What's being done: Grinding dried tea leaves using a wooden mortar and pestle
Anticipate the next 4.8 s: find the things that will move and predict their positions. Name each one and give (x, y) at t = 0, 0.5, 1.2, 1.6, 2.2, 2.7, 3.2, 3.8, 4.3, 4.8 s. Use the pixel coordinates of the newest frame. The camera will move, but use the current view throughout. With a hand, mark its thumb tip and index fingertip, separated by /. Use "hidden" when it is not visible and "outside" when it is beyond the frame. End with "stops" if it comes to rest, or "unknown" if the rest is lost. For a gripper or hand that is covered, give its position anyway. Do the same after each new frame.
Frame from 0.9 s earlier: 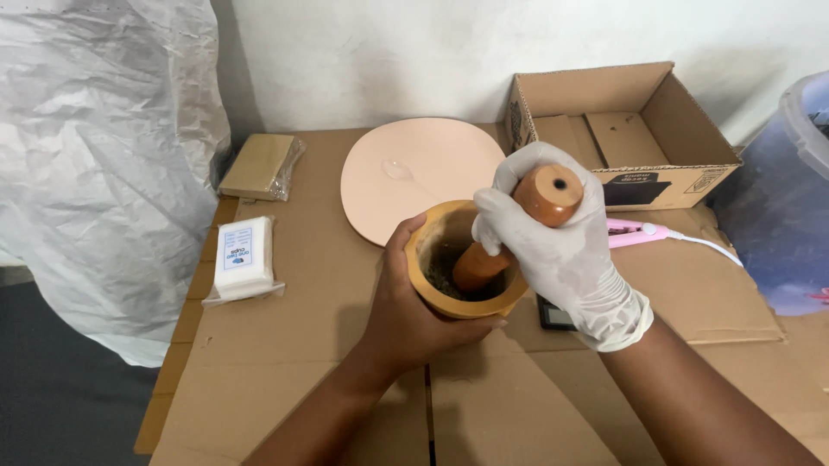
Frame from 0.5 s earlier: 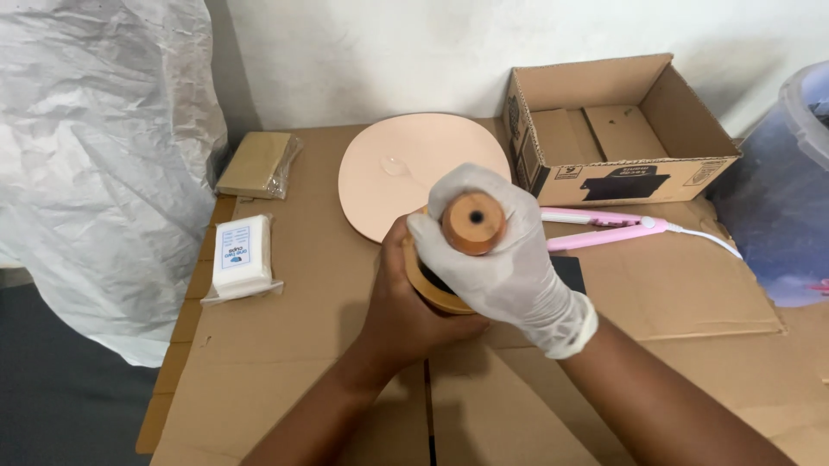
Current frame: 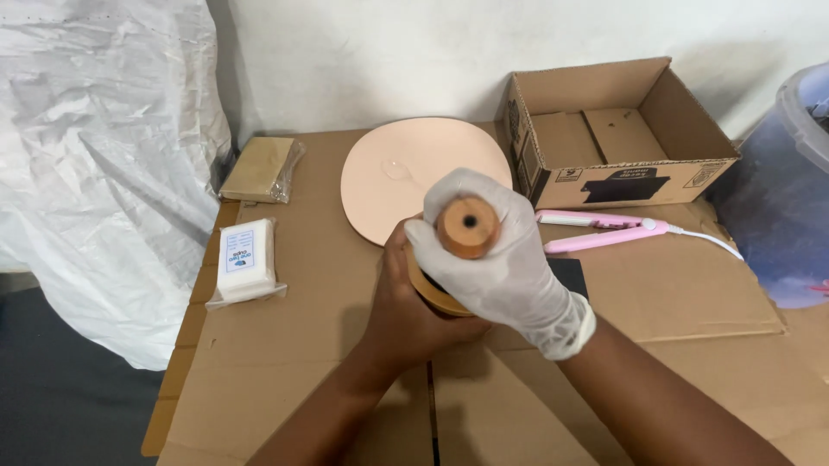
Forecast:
wooden pestle: (466, 243) (477, 243) (506, 243) (476, 254) (518, 225) (512, 228) (483, 231) (479, 244) (465, 246) (491, 237)
right hand: (412, 225)/(428, 227) (419, 225)/(438, 225) (456, 223)/(474, 222) (423, 249)/(438, 249) (478, 183)/(497, 193) (469, 192)/(487, 199) (435, 207)/(453, 208) (432, 226)/(449, 227) (414, 237)/(433, 238) (445, 220)/(462, 226)

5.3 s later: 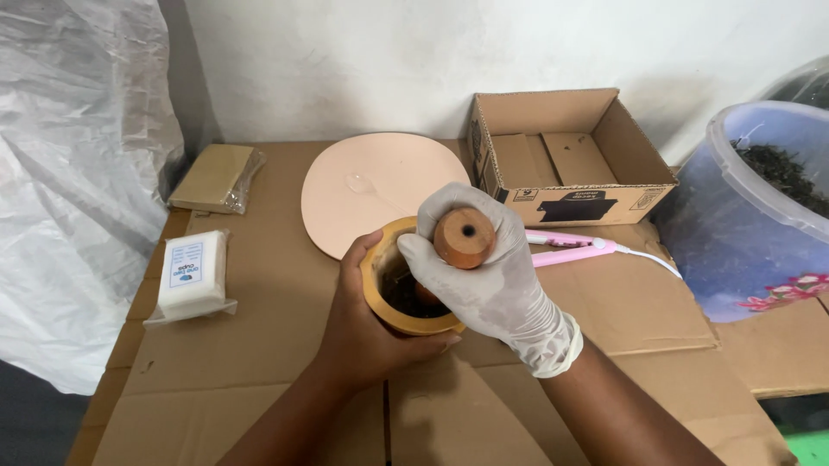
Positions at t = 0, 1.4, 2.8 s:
wooden pestle: (452, 255) (465, 250) (416, 251)
right hand: (406, 235)/(426, 244) (415, 221)/(439, 234) (380, 213)/(393, 219)

